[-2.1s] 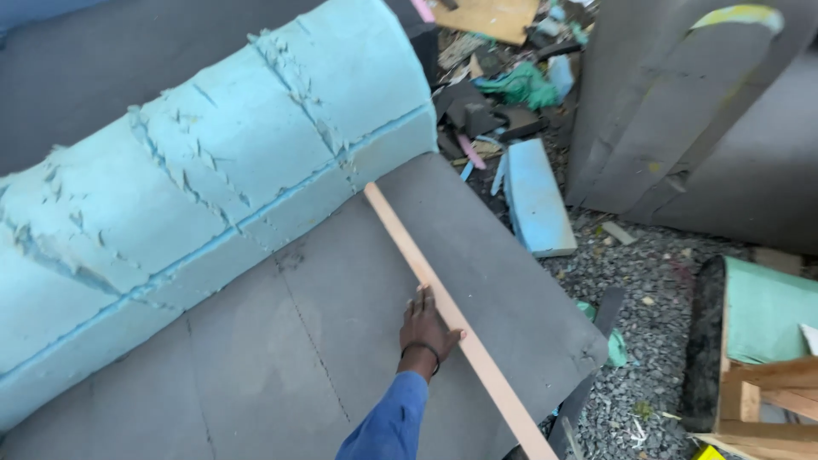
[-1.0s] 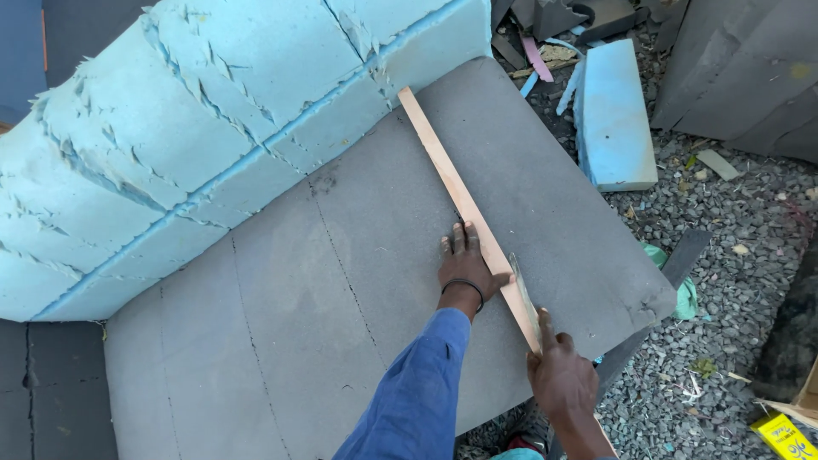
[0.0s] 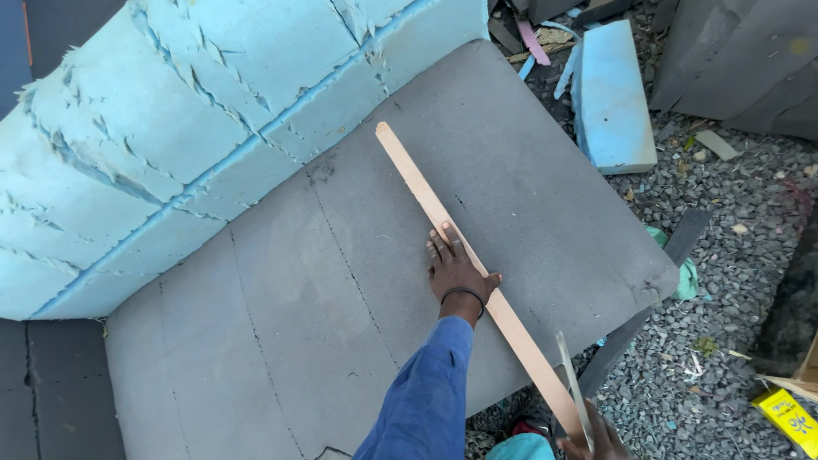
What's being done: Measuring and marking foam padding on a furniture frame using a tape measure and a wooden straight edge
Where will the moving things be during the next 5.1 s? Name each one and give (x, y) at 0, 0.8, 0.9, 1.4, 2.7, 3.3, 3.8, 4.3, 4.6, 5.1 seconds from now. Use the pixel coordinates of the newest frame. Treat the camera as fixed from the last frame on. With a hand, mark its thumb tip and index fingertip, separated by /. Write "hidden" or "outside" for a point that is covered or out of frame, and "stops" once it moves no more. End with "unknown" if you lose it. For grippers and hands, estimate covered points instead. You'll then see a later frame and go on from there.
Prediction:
wooden straight edge: (492, 298) (487, 284) (497, 294) (517, 339) (471, 238) (473, 245) (474, 251) (480, 255) (472, 249) (465, 232)
long thin blade knife: (575, 390) (536, 333) (548, 345) (544, 354) (517, 298) (514, 301) (534, 298) (553, 320) (543, 308) (517, 286)
left hand: (501, 278)/(444, 227) (508, 278)/(446, 226) (503, 280)/(446, 224) (482, 270)/(441, 208) (464, 218)/(429, 160) (462, 219)/(428, 161) (459, 222)/(427, 162) (462, 223)/(428, 162) stops
right hand: (555, 427)/(581, 392) (518, 372)/(550, 347) (529, 387)/(558, 372) (543, 411)/(561, 377) (516, 338)/(536, 299) (514, 339)/(531, 301) (514, 336)/(541, 312) (528, 364)/(550, 343) (523, 345)/(546, 329) (512, 316)/(529, 303)

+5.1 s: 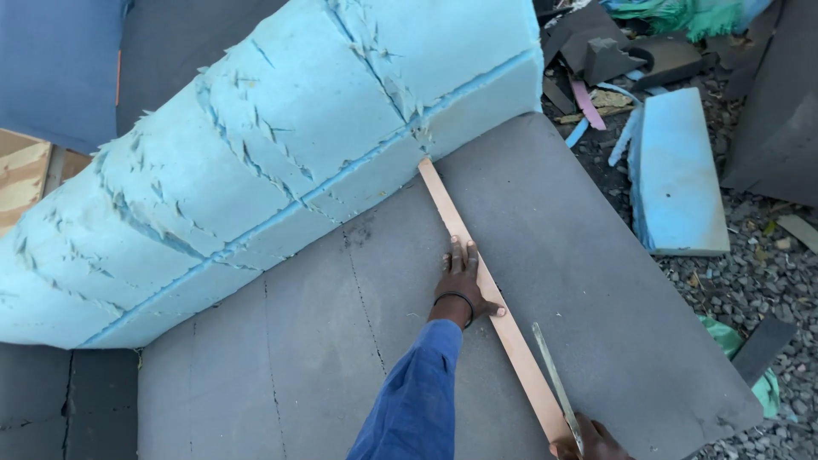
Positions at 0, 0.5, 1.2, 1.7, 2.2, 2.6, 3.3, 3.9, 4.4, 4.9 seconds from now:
wooden straight edge: (504, 322) (499, 313) (484, 284) (475, 267) (470, 262) (471, 260) (479, 276) (483, 277) (486, 279) (497, 298)
long thin blade knife: (559, 390) (532, 293) (461, 200) (445, 189) (500, 268) (527, 262) (469, 192) (459, 217) hidden hidden
left hand: (506, 314)/(470, 246) (507, 316)/(470, 245) (500, 317)/(470, 249) (498, 312)/(468, 242) (497, 311)/(467, 242) (499, 309)/(460, 243) (500, 313)/(457, 244) (503, 314)/(460, 246) (506, 310)/(460, 242) (506, 314)/(487, 278)
right hand: (551, 426)/(572, 413) (542, 334)/(545, 315) (475, 224)/(468, 198) (453, 201)/(450, 182) (524, 291)/(506, 269) (546, 298)/(536, 262) (484, 216)/(477, 189) (474, 230)/(463, 214) unknown

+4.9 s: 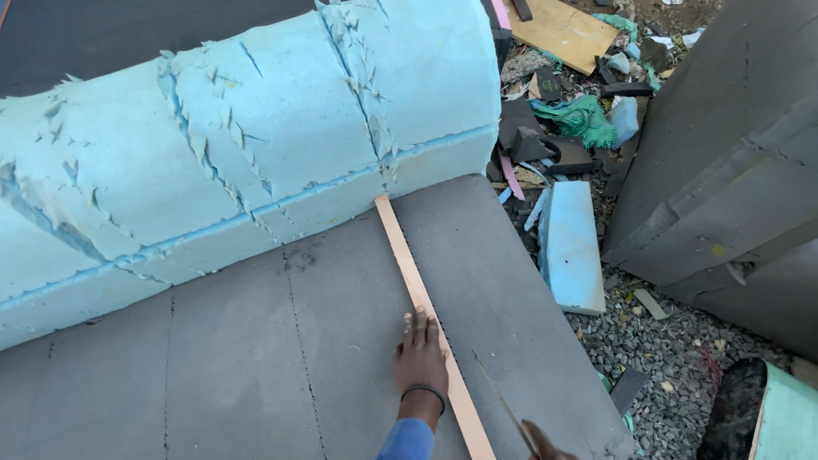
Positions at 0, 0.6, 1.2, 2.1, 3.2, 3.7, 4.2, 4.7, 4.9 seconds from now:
wooden straight edge: (438, 339) (446, 357) (455, 392) (458, 411) (469, 429) (471, 431) (467, 423) stops
long thin blade knife: hidden (481, 367) (475, 390) outside outside outside outside outside outside
left hand: (444, 355)/(431, 319) (466, 400)/(431, 321) (462, 399)/(430, 323) (458, 399)/(425, 320) outside/(438, 362) stops

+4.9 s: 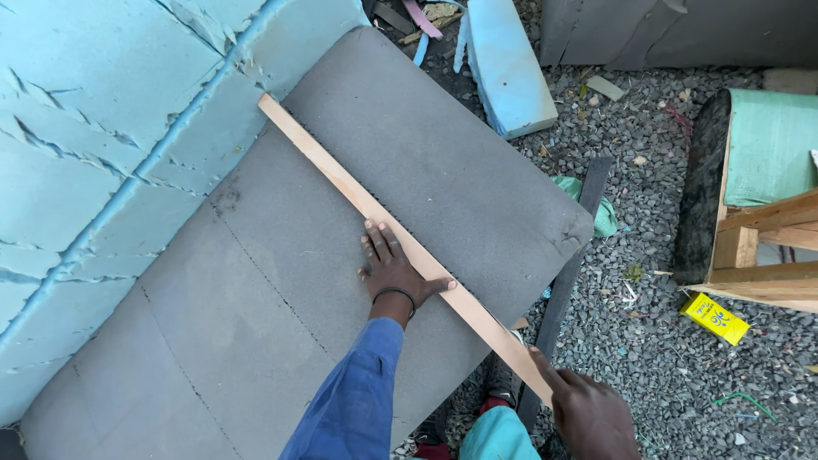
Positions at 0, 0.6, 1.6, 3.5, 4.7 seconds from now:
wooden straight edge: (424, 266) (431, 268) (391, 271) (284, 310) (284, 310)
long thin blade knife: (521, 342) (515, 303) (499, 337) hidden outside
left hand: (455, 287)/(378, 224) (454, 286)/(377, 225) (342, 323)/(300, 314) outside outside
right hand: (557, 397)/(534, 346) (508, 367)/(536, 338) (525, 388)/(522, 346) unknown

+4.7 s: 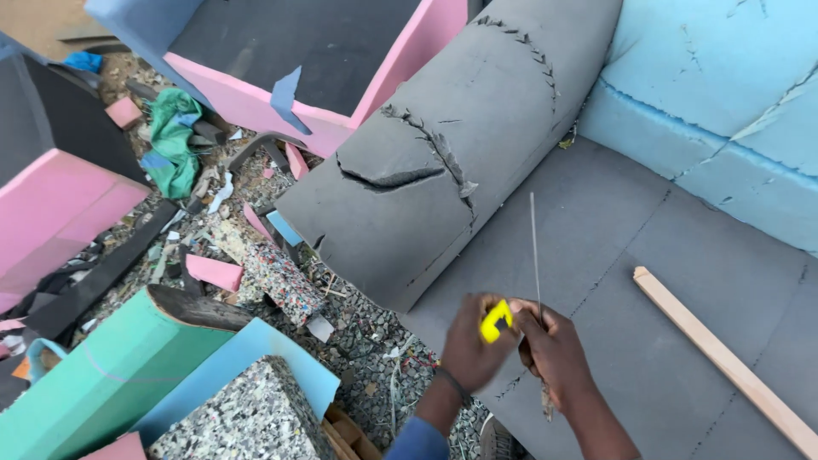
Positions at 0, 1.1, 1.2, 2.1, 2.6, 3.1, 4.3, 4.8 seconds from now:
long thin blade knife: (537, 281) (771, 278) (785, 276) (506, 283) (541, 249) (567, 323) (563, 234) (638, 210)
yellow tape measure: (496, 322) (610, 369) (621, 364) (494, 270) (509, 260) (525, 225) (531, 204) (533, 202)
left hand: (509, 327)/(499, 305) (510, 430)/(508, 436) (514, 431)/(511, 436) unknown
right hand: (512, 309)/(501, 310) (706, 270)/(710, 267) (719, 264)/(724, 263) (482, 305)/(473, 312) (526, 268)/(520, 284) (558, 347)/(566, 372) (571, 257)/(568, 259) (645, 217)/(638, 204)

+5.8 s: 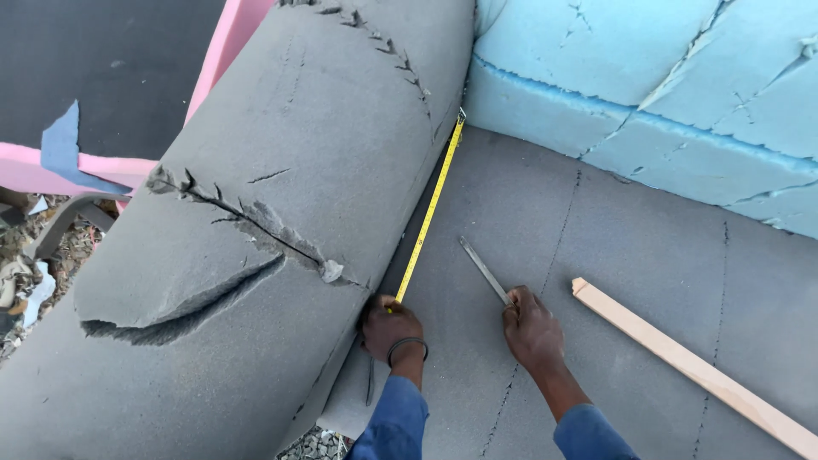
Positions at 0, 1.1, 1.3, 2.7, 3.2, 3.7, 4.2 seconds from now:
long thin blade knife: (491, 277) (489, 277) (488, 277) (486, 274) (526, 220) (525, 184) (520, 183)
right hand: (511, 308)/(507, 300) (511, 309)/(507, 302) (511, 308)/(506, 301) (509, 305)/(506, 300) (541, 237)/(529, 224) (538, 182)/(519, 176) (531, 182)/(513, 179)

